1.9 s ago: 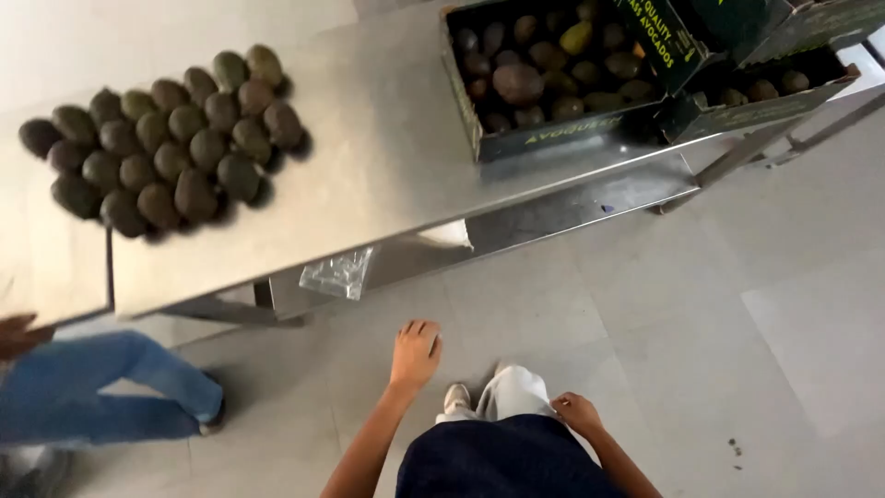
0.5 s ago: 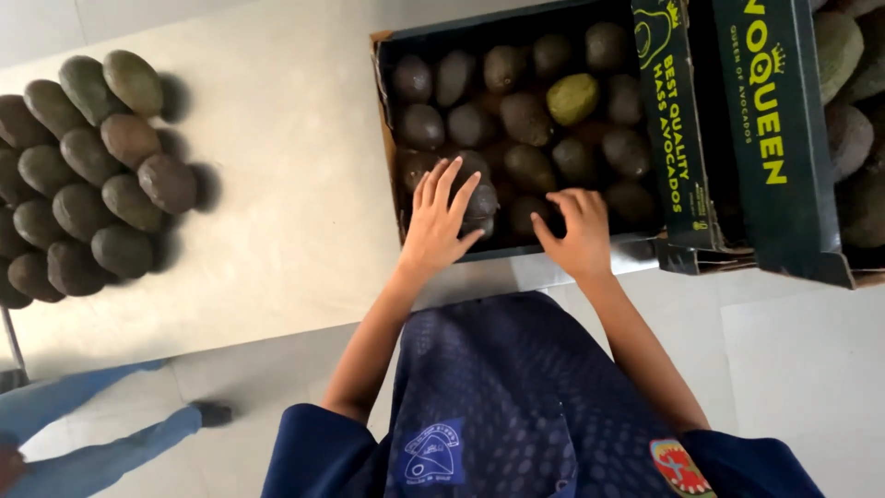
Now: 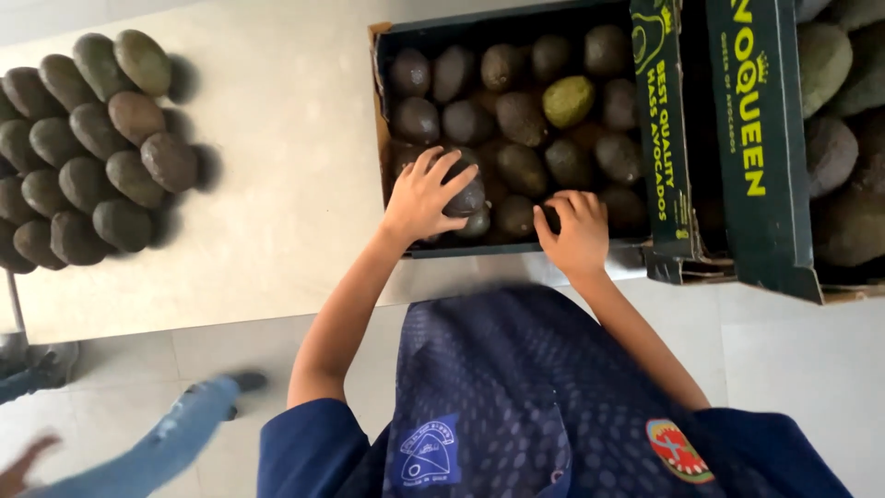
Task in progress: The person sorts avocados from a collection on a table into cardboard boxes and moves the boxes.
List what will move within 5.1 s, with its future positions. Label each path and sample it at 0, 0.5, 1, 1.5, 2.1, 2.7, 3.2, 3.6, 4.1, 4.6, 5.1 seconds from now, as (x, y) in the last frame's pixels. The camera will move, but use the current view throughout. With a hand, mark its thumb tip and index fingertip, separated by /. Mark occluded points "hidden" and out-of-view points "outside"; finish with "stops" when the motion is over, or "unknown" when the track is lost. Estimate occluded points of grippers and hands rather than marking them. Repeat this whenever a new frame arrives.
large purple-brown avocado: (459, 187) (480, 187) (495, 196) (491, 140) (456, 74) (469, 84) stops
left hand: (461, 219)/(472, 166) (500, 206)/(476, 155) (514, 208)/(491, 167) (490, 207)/(461, 162) (457, 215)/(450, 198) (455, 214)/(448, 194) (426, 193)/(417, 174) (424, 194)/(417, 176) (423, 193)/(416, 176) (422, 193)/(417, 176) (481, 199)/(479, 181)
right hand: (536, 209)/(547, 205) (529, 217)/(543, 195) (476, 221)/(505, 161) (476, 168)/(493, 111) (451, 107)/(454, 53) (475, 161)/(507, 89) (530, 208)/(558, 177) (531, 205)/(556, 183) (532, 206)/(555, 190) (535, 206)/(552, 196) (534, 207)/(549, 198)

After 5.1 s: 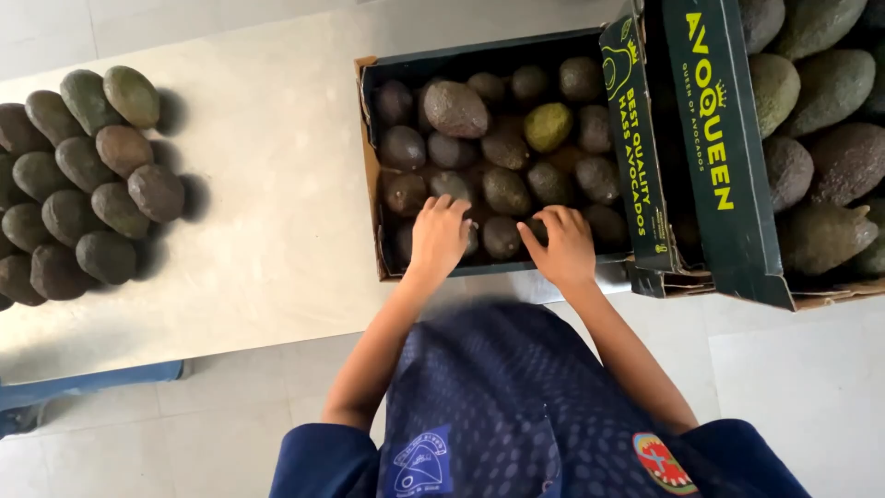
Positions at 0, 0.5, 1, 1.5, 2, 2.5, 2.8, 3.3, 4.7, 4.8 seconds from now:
olive-brown avocado: (824, 238) (824, 238) (824, 238) (824, 238) (777, 248) (851, 244) (879, 251) (633, 244) (163, 91) (160, 86)
left hand: (470, 220)/(468, 203) (406, 216)/(413, 182) (422, 215)/(410, 175) (467, 219)/(454, 188) (679, 250)/(696, 212) (763, 298)/(795, 213) (782, 294)/(802, 214) (619, 280)/(590, 203) (198, 103)/(134, 74) (195, 98)/(129, 70)
right hand: (522, 226)/(536, 218) (519, 228)/(534, 219) (536, 244)/(547, 226) (842, 252)/outside (779, 268)/(797, 232) (789, 269)/outside (806, 252)/outside (629, 301)/(701, 266) (432, 247)/(430, 229) (433, 246)/(430, 228)

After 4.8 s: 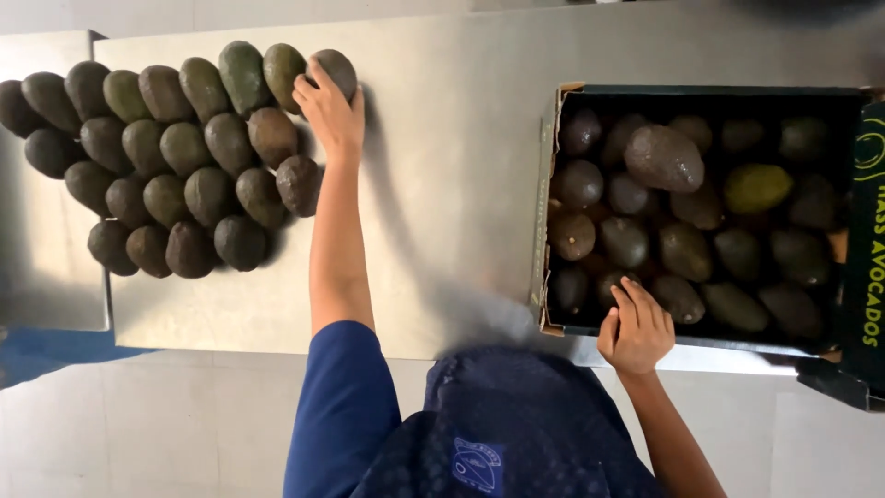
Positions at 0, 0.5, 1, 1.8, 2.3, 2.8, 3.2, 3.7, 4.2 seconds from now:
left hand: (359, 91)/(307, 57) (359, 81)/(309, 51) (443, 155)/(408, 118) (687, 279)/(659, 236) outside outside outside outside outside
right hand: (617, 307)/(616, 287) (618, 306)/(617, 285) (618, 307)/(619, 287) outside outside outside outside outside outside

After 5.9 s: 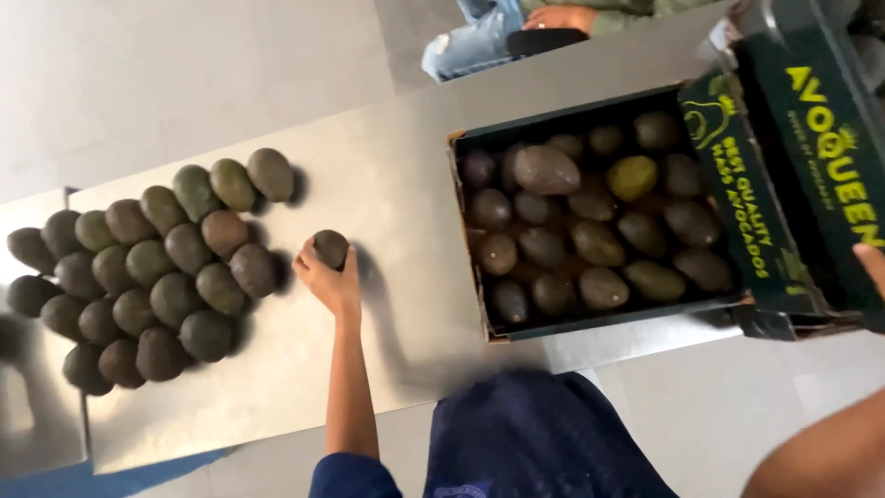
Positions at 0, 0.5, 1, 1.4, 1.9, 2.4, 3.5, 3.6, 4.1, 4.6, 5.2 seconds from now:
dark brown avocado: (329, 250) (283, 220) stops
light green avocado: outside outside outside outside outside outside outside outside (603, 199) (388, 304) (341, 256)
left hand: (354, 247)/(314, 238) (308, 223)/(269, 207) (298, 217)/(260, 204) (324, 205)/(283, 179) (635, 183)/(639, 139) outside outside outside (603, 215)/(585, 163) (404, 303)/(377, 291) (363, 261)/(317, 256)

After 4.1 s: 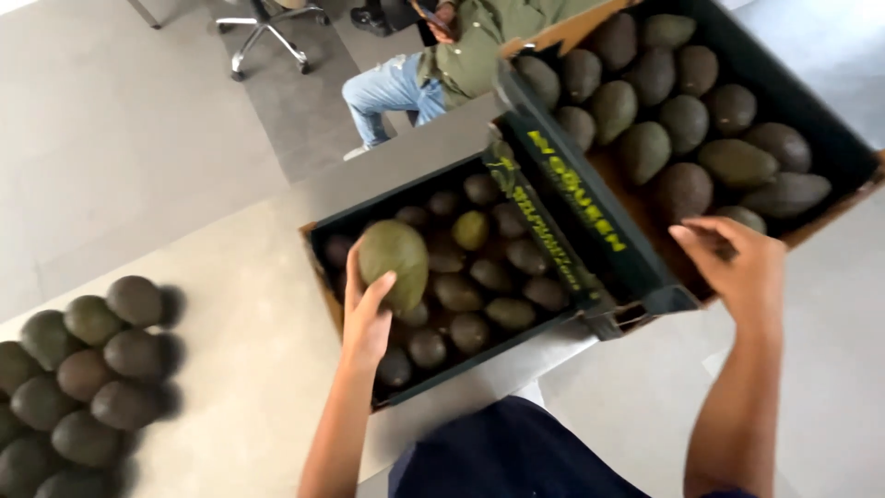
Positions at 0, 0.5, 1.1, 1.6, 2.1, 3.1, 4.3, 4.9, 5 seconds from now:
light green avocado: (393, 264) (255, 409) (199, 374) (173, 324) (176, 316) (174, 327) stops
round dark green avocado: (574, 129) (574, 129) (574, 129) (574, 129) (574, 129) (574, 129) (670, 127) (395, 314) (343, 347)
left hand: (391, 279)/(374, 237) (269, 404)/(243, 399) (223, 373)/(172, 380) (202, 326)/(144, 329) (210, 321)/(140, 325) (446, 192)/(422, 166) (661, 163)/(630, 98) (411, 307)/(394, 274) (356, 335)/(348, 308)
right hand: (688, 228)/(702, 224) (461, 272)/(465, 263) (309, 393)/(308, 371) (312, 389)/(313, 371) (318, 390)/(319, 372) (683, 242)/(702, 230) (675, 236)/(682, 229) (552, 329)/(575, 309) (505, 322)/(536, 295)

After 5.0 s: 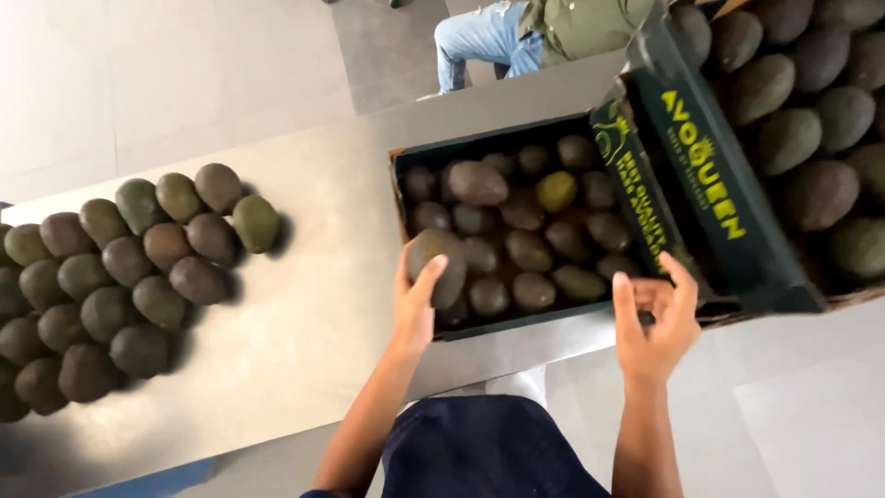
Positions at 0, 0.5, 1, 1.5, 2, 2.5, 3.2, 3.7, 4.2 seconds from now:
round dark green avocado: (436, 267) (303, 324) (255, 306) (226, 269) (230, 268) (240, 272) (325, 256) stops
oval dark green avocado: (689, 35) (689, 35) (689, 35) (689, 35) (689, 35) (689, 35) (689, 35) (655, 35) (763, 27)
left hand: (444, 261)/(435, 235) (309, 309)/(310, 299) (281, 301)/(255, 299) (265, 272)/(217, 258) (261, 274)/(211, 255) (279, 283)/(213, 273) (637, 133)/(628, 93) (658, 61)/(666, 45) (728, 78)/outside
right hand: (607, 280)/(647, 260) (427, 326)/(443, 301) (423, 306)/(429, 297) (428, 311)/(425, 300) (429, 313)/(426, 303) (460, 318)/(466, 303) (837, 207)/(858, 194) (807, 221)/(819, 207) (802, 216)/(814, 206)

